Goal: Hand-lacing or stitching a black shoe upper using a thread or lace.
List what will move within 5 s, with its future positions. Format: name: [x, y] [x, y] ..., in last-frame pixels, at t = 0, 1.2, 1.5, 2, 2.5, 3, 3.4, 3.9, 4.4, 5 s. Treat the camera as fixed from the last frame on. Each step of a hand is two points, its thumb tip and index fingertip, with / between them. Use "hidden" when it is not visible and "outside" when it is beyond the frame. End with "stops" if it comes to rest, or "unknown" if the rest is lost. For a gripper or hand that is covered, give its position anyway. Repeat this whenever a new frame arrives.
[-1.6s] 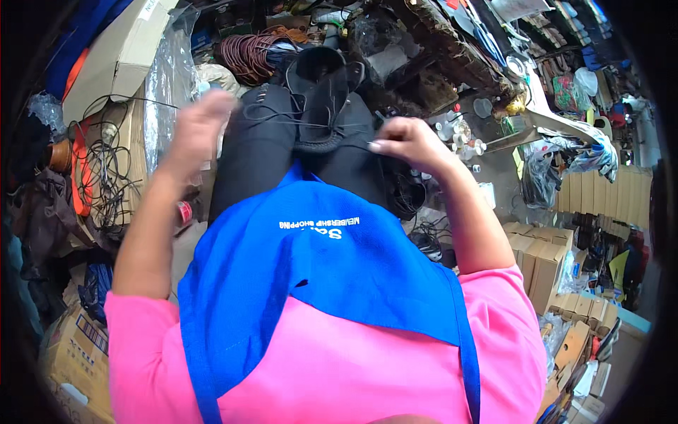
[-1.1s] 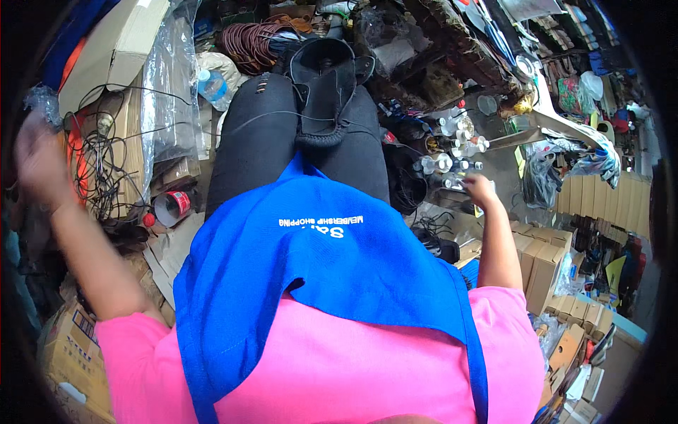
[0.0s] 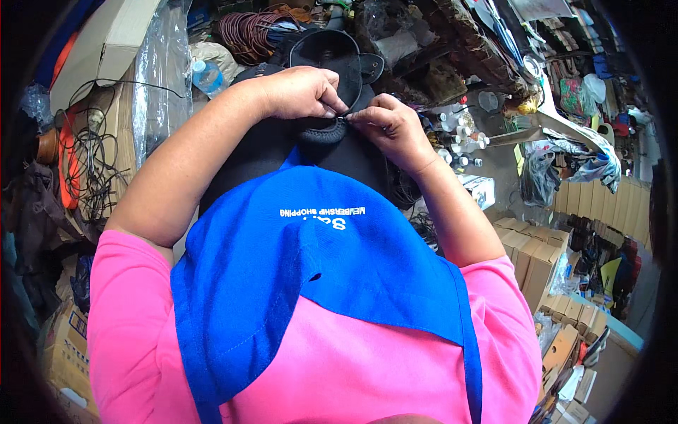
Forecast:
black stitching thread: [344, 117] [335, 113] [331, 118] [326, 118] [323, 117] [356, 127] [340, 119] [351, 123] [353, 119] [347, 116]
steel sewing needle: hidden hidden hidden hidden hidden hidden hidden [363, 114] [354, 112] [349, 110]
left hand: [327, 119]/[344, 111] [321, 106]/[336, 79] [266, 147]/[268, 130] [274, 42]/[265, 79] [230, 52]/[218, 83] [303, 150]/[322, 124] [301, 137]/[323, 119] [315, 109]/[333, 89] [338, 98]/[343, 88] [337, 100]/[348, 97]
right hand: [361, 127]/[354, 118] [344, 121]/[342, 113] [362, 142]/[364, 149] [403, 85]/[397, 113] [410, 97]/[408, 126] [400, 112]/[399, 102] [352, 126]/[366, 123] [384, 131]/[379, 121] [380, 128]/[365, 112] [375, 119]/[359, 106]

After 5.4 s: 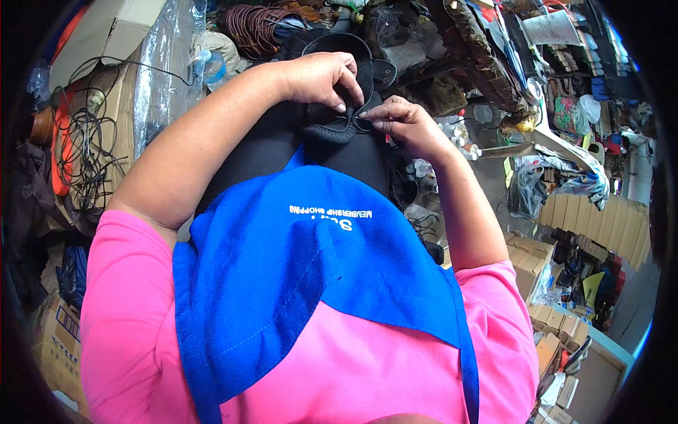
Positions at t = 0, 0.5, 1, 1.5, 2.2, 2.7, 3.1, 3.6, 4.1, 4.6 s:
black stitching thread: [358, 125] [349, 114] [332, 101] [336, 100] [336, 99] [345, 116] [345, 116] [342, 110] [341, 112] [312, 104]
steel sewing needle: [356, 116] [341, 116] [339, 111] [342, 113] [342, 116] [340, 115] [338, 113] stops
steel sewing needle: hidden hidden [321, 113] [334, 112] [334, 114] [340, 114] [340, 113] [353, 117] stops
left hand: [337, 110]/[357, 101] [312, 82]/[345, 67] [302, 113]/[309, 108] [309, 110]/[325, 107] [306, 112]/[324, 109] [321, 108]/[330, 105] [322, 113]/[328, 110] [309, 116]/[314, 109] [319, 117]/[321, 104] [251, 66]/[252, 46]
right hand: [375, 128]/[364, 117] [364, 128]/[358, 117] [363, 141]/[353, 122] [376, 126]/[357, 115] [373, 125]/[355, 115] [366, 125]/[352, 113] [367, 130]/[353, 115] [363, 132]/[356, 114] stops

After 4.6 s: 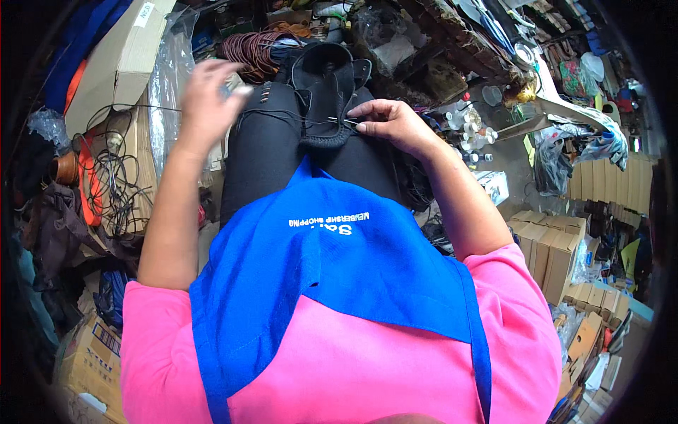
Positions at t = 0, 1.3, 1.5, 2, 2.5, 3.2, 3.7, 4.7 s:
black stitching thread: [307, 117] [339, 122] [340, 121] [345, 119] [356, 124] [352, 116] [320, 120] [317, 121]
steel sewing needle: [333, 119] [331, 123] hidden hidden hidden hidden [248, 125] hidden
steel sewing needle: [351, 122] [348, 121] [346, 119] [363, 113] [373, 113] hidden hidden hidden
left hand: [245, 93]/[242, 75] [323, 130]/[322, 122] [330, 131]/[326, 123] [317, 126]/[318, 121] [325, 125]/[328, 120] [323, 125]/[324, 122] [243, 127]/[248, 122] unknown
right hand: [358, 130]/[349, 117] [354, 127]/[347, 117] [350, 127]/[346, 119] [360, 127]/[361, 117] [380, 127]/[379, 122] [378, 113]/[375, 104] [416, 105]/[415, 103] [470, 159]/[468, 152]

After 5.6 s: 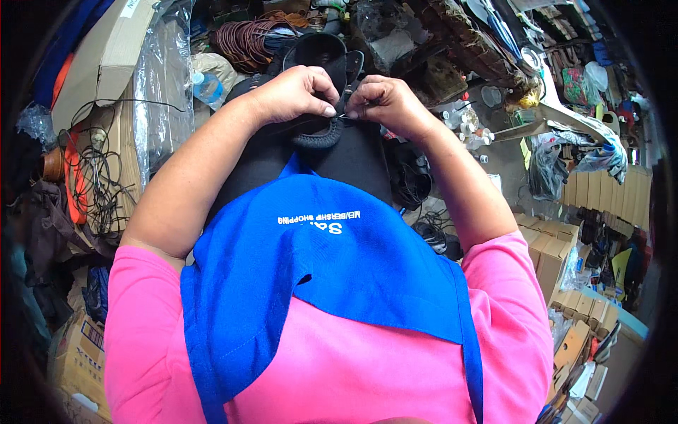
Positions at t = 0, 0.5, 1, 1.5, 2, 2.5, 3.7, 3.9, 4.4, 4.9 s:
black leather shoe: [320, 89] [319, 90] [318, 89] [319, 88] [322, 89] [323, 86] [304, 89] [304, 89] [304, 89] [312, 90]
black stitching thread: [341, 117] [342, 118] [341, 117] [338, 119] [339, 120] [334, 115] [337, 118] [327, 120] [334, 121] [343, 122]
left hand: [329, 117]/[332, 107] [331, 117]/[333, 109] [331, 116]/[333, 109] [332, 117]/[334, 110] [328, 122]/[343, 113] [319, 120]/[333, 111] [286, 56]/[293, 92] [274, 52]/[264, 89] [245, 75]/[250, 94] [297, 151]/[311, 128]
right hand: [355, 117]/[350, 109] [355, 122]/[353, 114] [354, 122]/[352, 113] [349, 125]/[350, 115] [360, 132]/[350, 122] [348, 126]/[349, 124] [397, 68]/[376, 78] [394, 75]/[389, 102] [406, 93]/[399, 113] [402, 111]/[408, 84]

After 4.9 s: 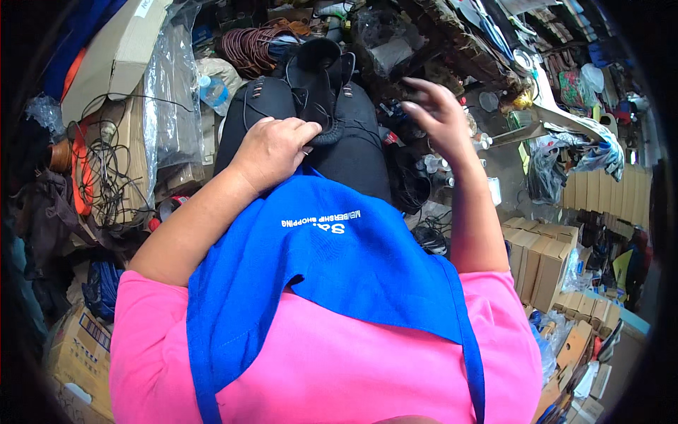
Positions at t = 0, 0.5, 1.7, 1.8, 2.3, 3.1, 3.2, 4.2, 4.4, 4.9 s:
black stitching thread: [347, 123] [320, 109] [355, 135] [350, 131] [342, 130] [345, 125] [344, 124] [300, 115] [298, 115] [307, 119]
steel sewing needle: hidden hidden hidden [367, 115] [353, 122] [350, 122] [350, 122] [335, 120] stops
left hand: [303, 151]/[317, 128] [303, 112]/[307, 97] [336, 114]/[343, 104] [309, 94]/[319, 87] [317, 102]/[330, 88] [339, 112]/[351, 106] [336, 114]/[350, 107] [231, 64]/[257, 49] [252, 88]/[278, 75] [273, 111]/[275, 97]
right hand: [403, 113]/[409, 88] [332, 114]/[342, 107] [369, 147]/[387, 154] [378, 136]/[391, 144] [374, 136]/[362, 123] [374, 132]/[359, 119] [373, 131]/[359, 119] [361, 134]/[351, 124] [360, 143]/[346, 126] [362, 143]/[345, 125]

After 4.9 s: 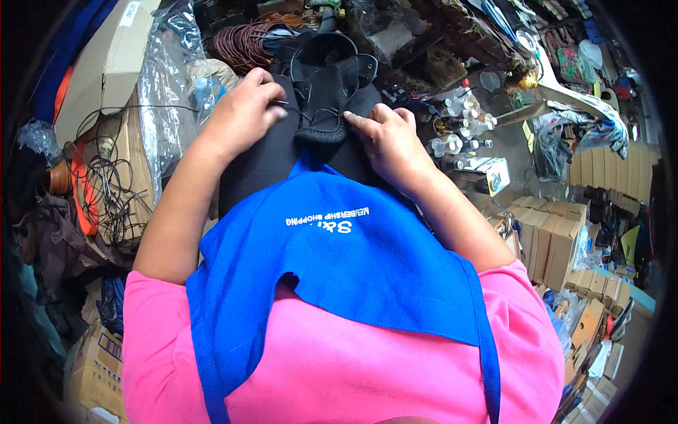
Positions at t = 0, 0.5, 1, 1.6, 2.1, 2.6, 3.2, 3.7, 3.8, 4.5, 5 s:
black stitching thread: [309, 113] [306, 101] [316, 95] [317, 95] [341, 112] [340, 113] [337, 106] [357, 107] [359, 101] [325, 108] [320, 109]
steel sewing needle: hidden hidden [330, 111] [332, 112] [339, 111] [350, 111] [354, 106] [372, 105] [378, 105] [398, 105] [383, 120]
steel sewing needle: [335, 111] [335, 111] [339, 114] hidden hidden hidden [325, 112] [299, 111] [289, 111] [253, 112] hidden
left hand: [274, 108]/[274, 93] [245, 107]/[264, 87] [300, 116]/[319, 108] [299, 117]/[319, 109] [318, 114]/[330, 108] [322, 118]/[321, 108] [311, 113]/[311, 109] [328, 111]/[327, 105] [327, 109]/[326, 103] [237, 115]/[246, 110] [215, 107]/[223, 92]
right hand: [369, 133]/[349, 116] [370, 133]/[349, 116] [372, 118]/[351, 110] [369, 115]/[350, 110] [369, 121]/[348, 111] [357, 120]/[350, 107] [362, 110]/[368, 107] [383, 98]/[388, 94] [388, 83]/[391, 76] [410, 114]/[407, 103] [391, 123]/[391, 120]

